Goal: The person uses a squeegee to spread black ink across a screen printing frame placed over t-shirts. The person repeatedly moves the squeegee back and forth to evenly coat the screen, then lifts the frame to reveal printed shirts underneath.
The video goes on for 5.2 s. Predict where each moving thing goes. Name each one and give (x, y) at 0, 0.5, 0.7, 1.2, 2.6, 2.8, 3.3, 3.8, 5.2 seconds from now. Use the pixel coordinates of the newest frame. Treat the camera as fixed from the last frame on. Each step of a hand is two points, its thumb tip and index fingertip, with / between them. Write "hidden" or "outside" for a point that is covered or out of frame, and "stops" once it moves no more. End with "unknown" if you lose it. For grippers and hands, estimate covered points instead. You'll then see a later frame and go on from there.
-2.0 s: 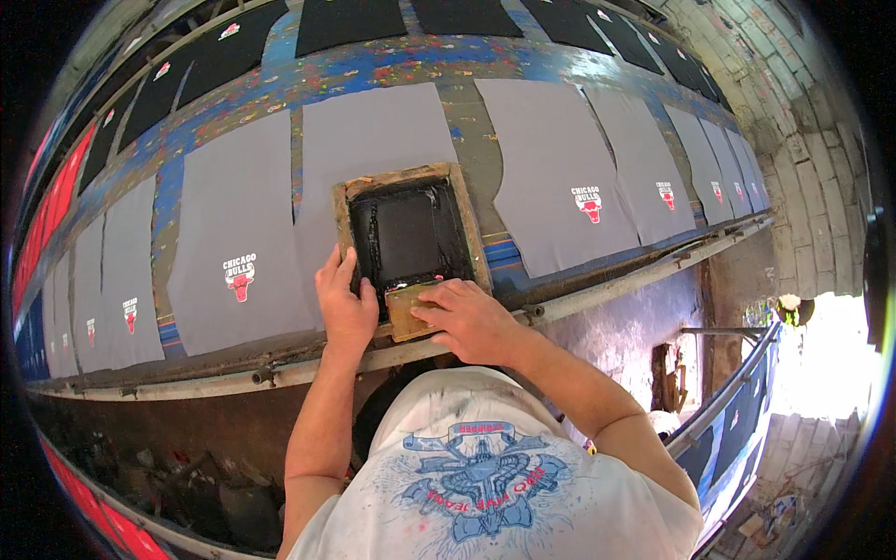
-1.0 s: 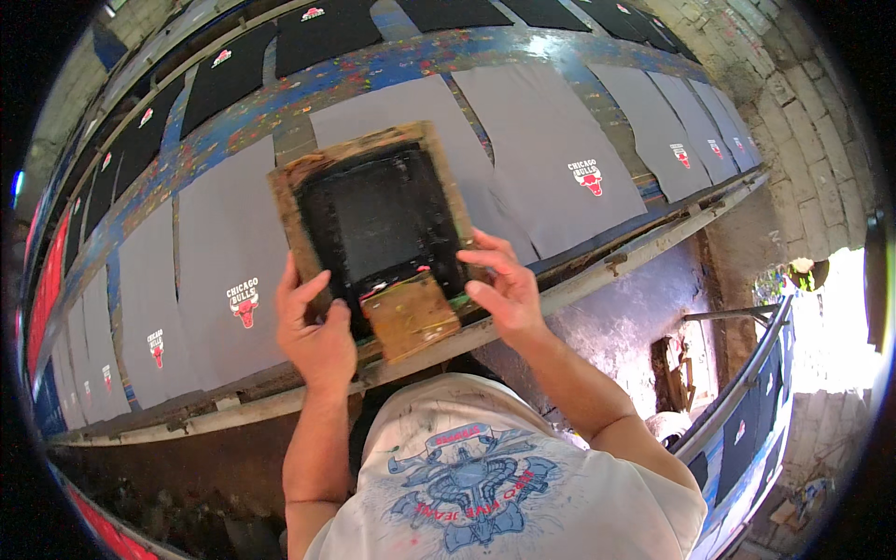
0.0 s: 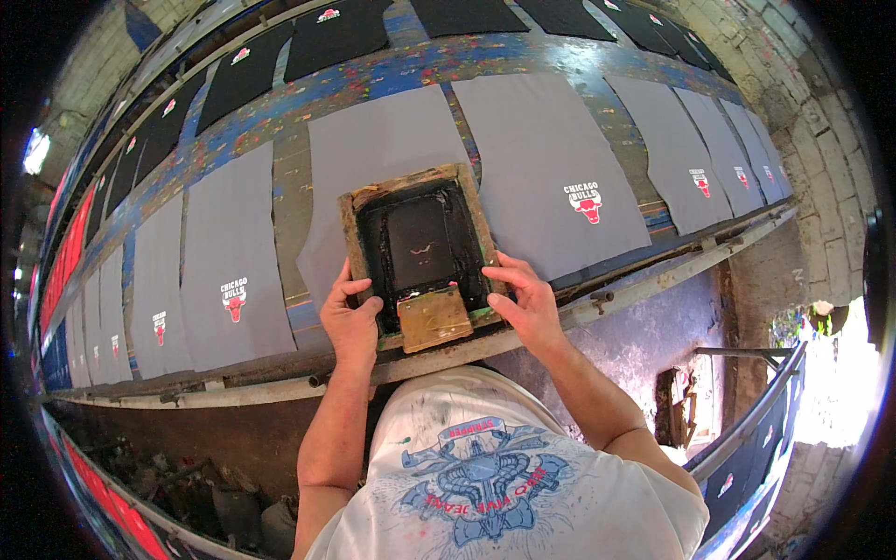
wooden screen printing frame: (421, 253) (421, 252) (425, 253) (421, 251) (420, 251) (421, 251) (422, 256) (421, 254) (581, 212)
wooden squeegee: (434, 318) (434, 318) (428, 317) (422, 299) (424, 299) (427, 287) (420, 299) (432, 317) (582, 273)
left hand: (378, 300)/(370, 283) (379, 298)/(371, 281) (382, 295)/(376, 278) (384, 295)/(380, 277) (369, 280)/(360, 259) (368, 282)/(361, 259) (370, 284)/(359, 257) (371, 296)/(358, 255) (535, 255)/(533, 231)
right hand: (492, 300)/(486, 270) (472, 320)/(470, 292) (462, 336)/(444, 313) (456, 307)/(433, 291) (452, 302)/(422, 296) (453, 281)/(423, 279) (448, 309)/(414, 297) (487, 287)/(485, 250) (636, 252)/(630, 232)

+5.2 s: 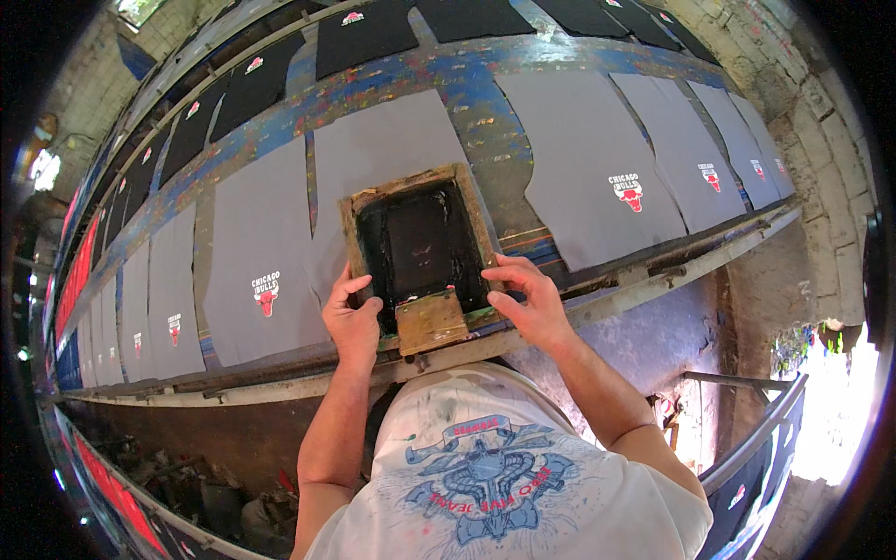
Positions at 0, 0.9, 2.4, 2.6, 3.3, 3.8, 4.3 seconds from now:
wooden squeegee: (430, 321) (428, 320) (412, 311) (403, 313) (409, 221) (435, 290) (423, 277)
right hand: (493, 298)/(486, 273) (503, 293)/(502, 265) (451, 327)/(420, 316) (449, 327)/(417, 316) (435, 230)/(406, 221) (462, 283)/(430, 279) (455, 284)/(418, 277)

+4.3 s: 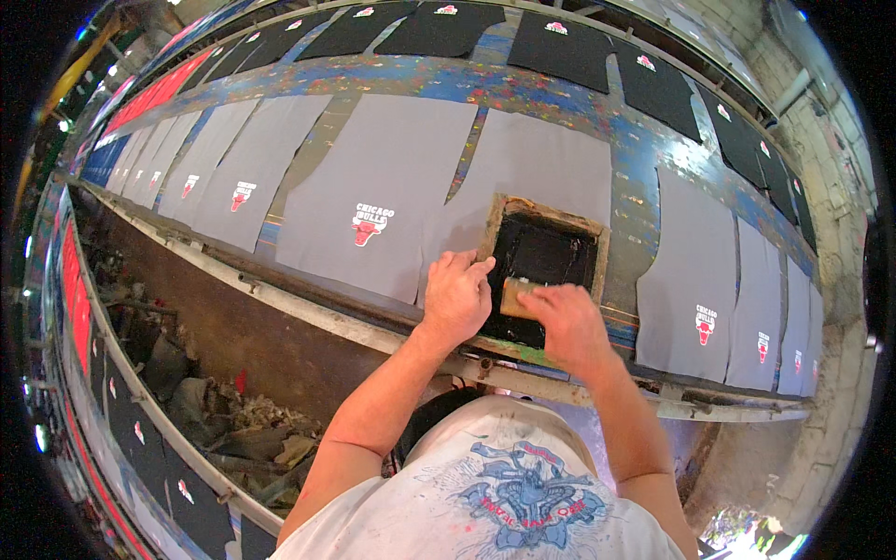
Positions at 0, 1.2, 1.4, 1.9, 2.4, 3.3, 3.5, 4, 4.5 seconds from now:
wooden screen printing frame: (540, 276) (602, 270) (676, 293) (696, 328) (694, 329) (694, 329) (694, 330) (700, 331) (689, 329)
wooden squeegee: (525, 298) (567, 335) (651, 354) (682, 380) (681, 379) (686, 378) (686, 378) (686, 378) (691, 370)
left hand: (479, 281)/(489, 261) (518, 283)/(535, 245) (610, 308)/(626, 278) (654, 345)/(665, 327) (649, 344)/(660, 328) (649, 346)/(660, 332) (649, 343)/(660, 329) (650, 343)/(660, 328) (660, 334)/(661, 309)
right hand: (550, 321)/(527, 297) (623, 354)/(642, 326) (693, 366)/(705, 341) (715, 383)/(719, 366) (714, 380)/(718, 365) (713, 379)/(717, 364) (714, 377)/(718, 362) (716, 389)/(726, 374) (706, 390)/(707, 375)

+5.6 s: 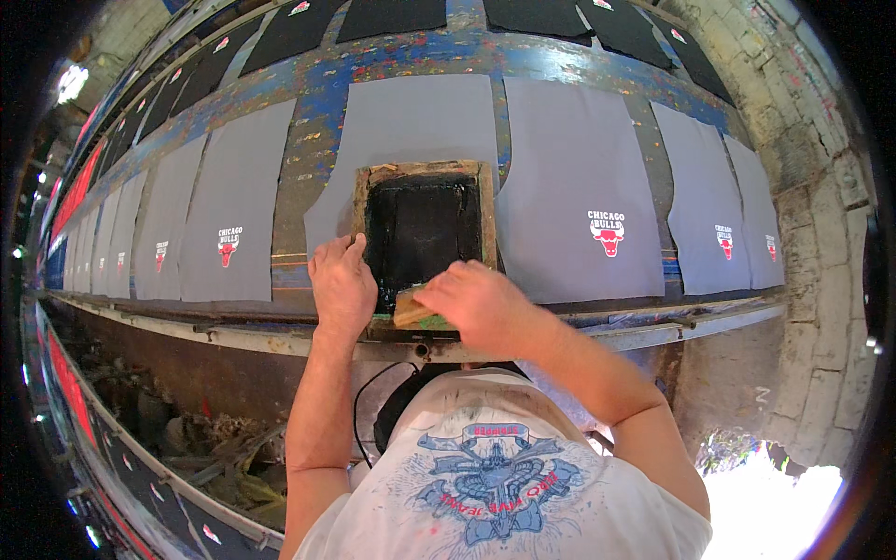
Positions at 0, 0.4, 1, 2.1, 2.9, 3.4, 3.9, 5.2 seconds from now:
wooden screen printing frame: (423, 245) (429, 248) (427, 243) (605, 236) (593, 241) (592, 243) (589, 241) (606, 245)
wooden squeegee: (419, 307) (417, 212) (422, 313) (611, 306) (607, 306) (607, 306) (599, 299) (603, 238)
left hand: (357, 263)/(359, 238) (368, 264)/(363, 237) (369, 278)/(367, 237) (551, 274)/(559, 252) (545, 277)/(552, 258) (544, 278)/(550, 258) (544, 276)/(543, 243) (544, 268)/(554, 239)
right hand: (450, 308)/(425, 292) (451, 221)/(421, 206) (465, 327)/(455, 281) (638, 307)/(647, 279) unknown

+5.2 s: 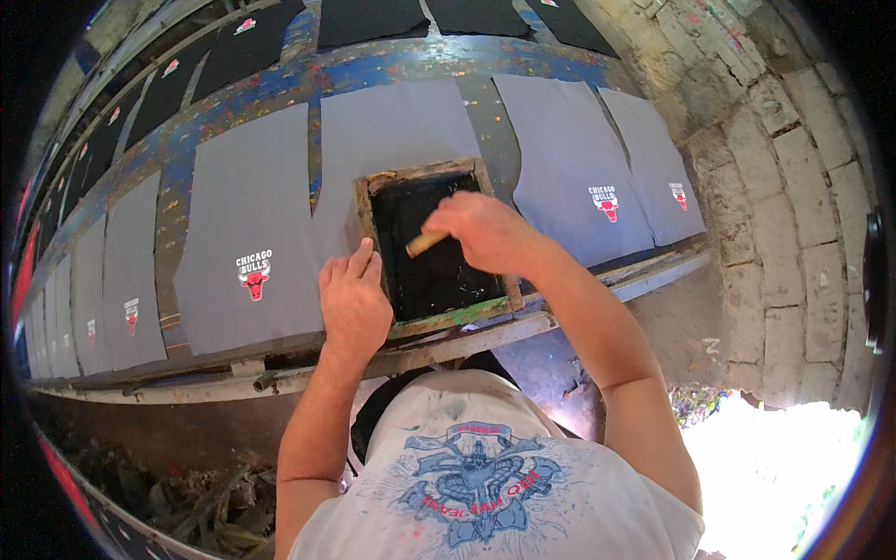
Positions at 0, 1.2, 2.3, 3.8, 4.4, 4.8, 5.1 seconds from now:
wooden screen printing frame: (435, 245) (429, 244) (589, 201) (599, 213) (586, 215) (586, 216) (602, 214)
wooden squeegee: (428, 239) (452, 306) (614, 266) (621, 260) (620, 255) (617, 258) (599, 187)
left hand: (370, 285)/(374, 253) (370, 290)/(356, 256) (555, 251)/(560, 230) (561, 252)/(561, 240) (561, 251)/(559, 239) (560, 247)/(552, 223) (571, 236)/(566, 212)
right hand: (462, 238)/(433, 233) (504, 280)/(495, 242) (634, 266)/(634, 240) (647, 250)/(645, 231) (638, 268)/(630, 253) (633, 259)/(624, 250) (617, 195)/(605, 187)

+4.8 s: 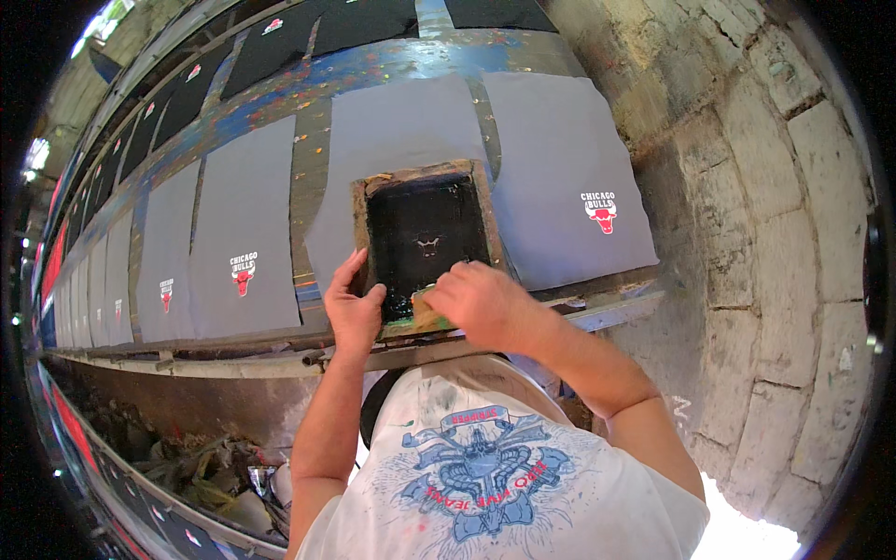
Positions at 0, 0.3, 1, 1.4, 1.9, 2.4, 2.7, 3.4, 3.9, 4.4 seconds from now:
wooden screen printing frame: (427, 246) (432, 247) (432, 246) (431, 247) (430, 245) (437, 234) (529, 211) (596, 222) stops
wooden squeegee: (434, 307) (424, 214) (428, 239) (427, 274) (440, 310) (455, 306) (551, 287) (610, 281) stops
left hand: (380, 286)/(369, 259) (381, 275)/(373, 249) (378, 273)/(376, 249) (378, 275)/(373, 250) (382, 285)/(373, 246) (383, 282)/(385, 249) (472, 266)/(476, 237) (553, 262)/(557, 243) (553, 262)/(555, 244) (549, 263)/(551, 247)
right hand: (453, 311)/(437, 299) (447, 223)/(424, 213) (457, 240)/(426, 235) (443, 285)/(420, 271) (465, 316)/(458, 278) (503, 296)/(505, 265) (594, 279)/(599, 253) (646, 274)/(646, 255) stops

